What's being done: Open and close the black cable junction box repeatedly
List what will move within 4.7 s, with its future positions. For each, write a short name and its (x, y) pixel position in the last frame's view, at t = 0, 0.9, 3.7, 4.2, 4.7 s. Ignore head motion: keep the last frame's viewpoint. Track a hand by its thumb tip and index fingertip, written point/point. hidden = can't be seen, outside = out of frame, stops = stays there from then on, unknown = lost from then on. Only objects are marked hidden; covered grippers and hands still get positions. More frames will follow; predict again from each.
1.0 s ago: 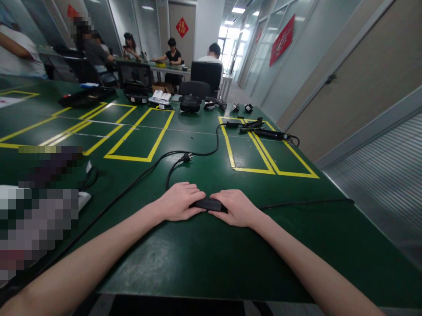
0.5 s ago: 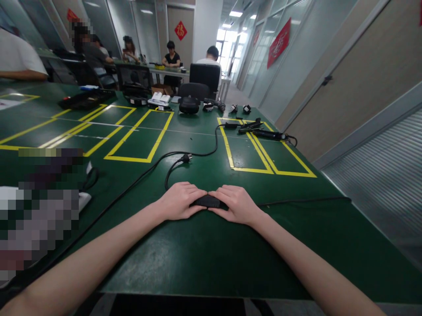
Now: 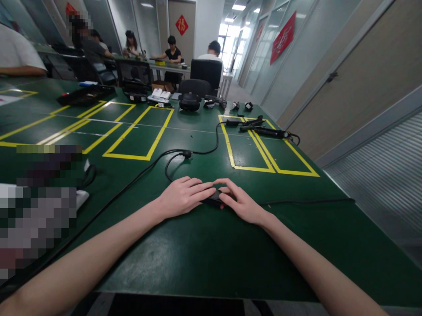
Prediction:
black power cable with inline circuit board: (221, 201) hidden (293, 170) (221, 193) (211, 213)
black junction box lid: (212, 197) (204, 195) hidden (217, 183) (209, 198)
black junction box base: (212, 203) (211, 205) (283, 169) (216, 202) (209, 231)
left hand: (204, 198)/(214, 190) (207, 200)/(205, 191) (205, 202)/(211, 196) (206, 206)/(213, 191) (207, 228)/(206, 200)
right hand: (217, 197)/(210, 190) (212, 206)/(201, 192) (287, 169)/(289, 169) (221, 202)/(216, 192) (213, 218)/(204, 209)

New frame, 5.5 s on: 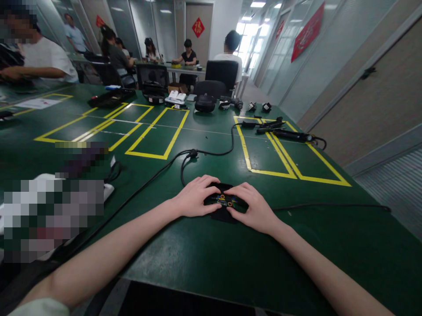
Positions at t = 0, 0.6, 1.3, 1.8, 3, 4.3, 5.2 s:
black power cable with inline circuit board: (225, 202) (226, 196) (224, 196) (225, 188) (227, 195) (222, 198) (221, 197)
black junction box base: (223, 216) (227, 207) (227, 207) (227, 207) (227, 207) (227, 207) (221, 201)
left hand: (219, 206)/(219, 198) (212, 195)/(214, 195) (201, 193)/(193, 194) (197, 191)/(196, 192) (198, 193)/(198, 197) (207, 198)/(209, 199) (208, 198)/(207, 205)
right hand: (229, 206)/(222, 197) (232, 202)/(225, 190) (243, 200)/(245, 201) (246, 190)/(249, 200) (247, 196)/(254, 207) (235, 202)/(232, 204) (239, 201)/(232, 206)

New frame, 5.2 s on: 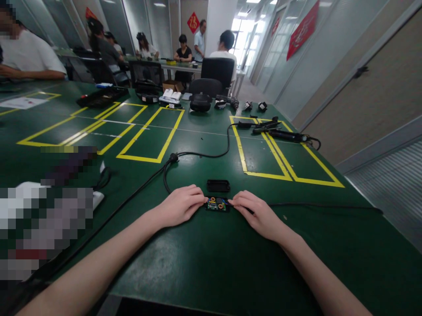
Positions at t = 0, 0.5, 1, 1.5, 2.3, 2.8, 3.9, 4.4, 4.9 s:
black power cable with inline circuit board: (217, 204) (216, 205) (217, 209) (217, 209) (217, 209) (218, 210) (219, 211) (222, 214) (215, 210)
black junction box lid: (218, 185) (218, 185) (218, 185) (220, 196) (219, 199) (218, 202) (219, 207) (221, 210) (214, 205)
black junction box base: (217, 208) (216, 210) (217, 213) (217, 213) (217, 213) (218, 211) (219, 214) (222, 216) (216, 214)
left hand: (204, 203)/(203, 210) (202, 205)/(202, 209) (212, 212)/(214, 188) (210, 217)/(214, 199) (208, 215)/(217, 193) (211, 210)/(216, 195) (216, 215)/(217, 201) (216, 216)/(221, 205) (220, 212)/(219, 207)
right hand: (235, 205)/(228, 211) (236, 207)/(229, 210) (232, 195)/(226, 184) (230, 198)/(232, 196) (231, 202)/(226, 199) (225, 214)/(224, 203) (222, 215)/(218, 206) (220, 219)/(217, 206) (226, 218)/(214, 209)

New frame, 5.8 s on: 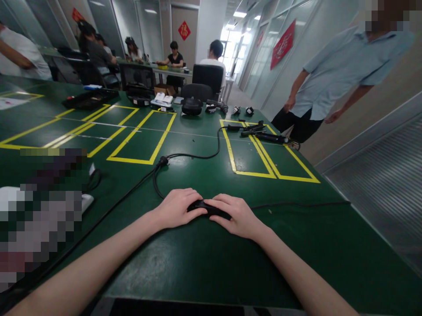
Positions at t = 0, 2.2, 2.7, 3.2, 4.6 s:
black power cable with inline circuit board: (210, 210) hidden (309, 177) (294, 179) (204, 224)
black junction box lid: (208, 207) hidden (293, 175) (286, 175) (209, 209)
black junction box base: (210, 213) hidden (298, 183) (286, 182) (206, 242)
left hand: (208, 210)/(200, 207) (200, 205)/(204, 203) (200, 206)/(203, 204) (200, 206)/(202, 205) (205, 244)/(204, 218)

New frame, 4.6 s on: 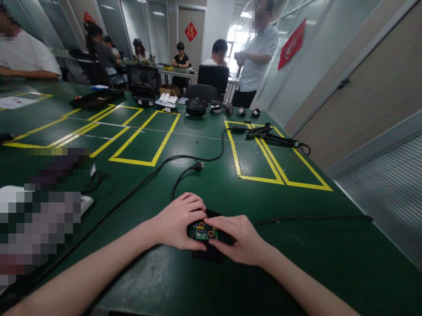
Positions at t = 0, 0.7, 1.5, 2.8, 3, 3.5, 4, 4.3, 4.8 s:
black power cable with inline circuit board: (206, 232) (207, 227) (209, 217) (207, 232) (207, 231) (207, 222) (207, 222) (207, 222) (207, 231)
black junction box lid: (211, 215) (210, 206) (206, 201) (206, 201) (206, 201) (206, 201) (206, 201) (206, 201) (208, 207)
black junction box base: (208, 252) (205, 251) (207, 234) (207, 234) (207, 234) (206, 228) (208, 228) (207, 235) (207, 235)
left hand: (206, 253)/(205, 225) (200, 237)/(206, 214) (191, 217)/(196, 210) (188, 221)/(188, 224) (188, 221)/(188, 224) (188, 217)/(191, 218) (189, 218)/(191, 221) (195, 214)/(197, 214) (196, 215)/(201, 215)
right hand: (212, 241)/(202, 225) (209, 249)/(204, 217) (229, 218)/(226, 215) (225, 228)/(224, 230) (223, 227)/(223, 230) (222, 219)/(218, 219) (221, 224)/(221, 228) (225, 212)/(218, 203) (222, 213)/(216, 213)

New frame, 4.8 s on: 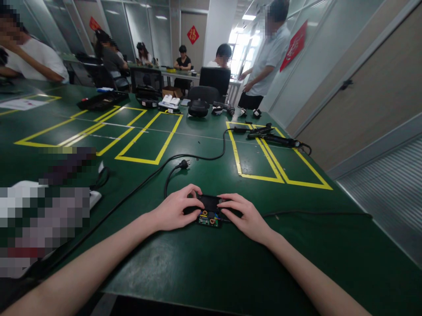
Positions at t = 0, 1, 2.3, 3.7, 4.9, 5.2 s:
black junction box lid: (209, 204) (211, 215) (209, 219) (209, 222) (211, 217) (212, 217)
left hand: (198, 211)/(203, 211) (201, 236)/(204, 218) (204, 230)/(206, 218) (206, 231)/(211, 220) (210, 226)/(212, 213) (210, 226)/(211, 213)
right hand: (223, 209)/(217, 209) (219, 224)/(218, 220) (215, 231)/(217, 225) (216, 233)/(218, 230) (214, 225)/(210, 213) (215, 225)/(210, 214)

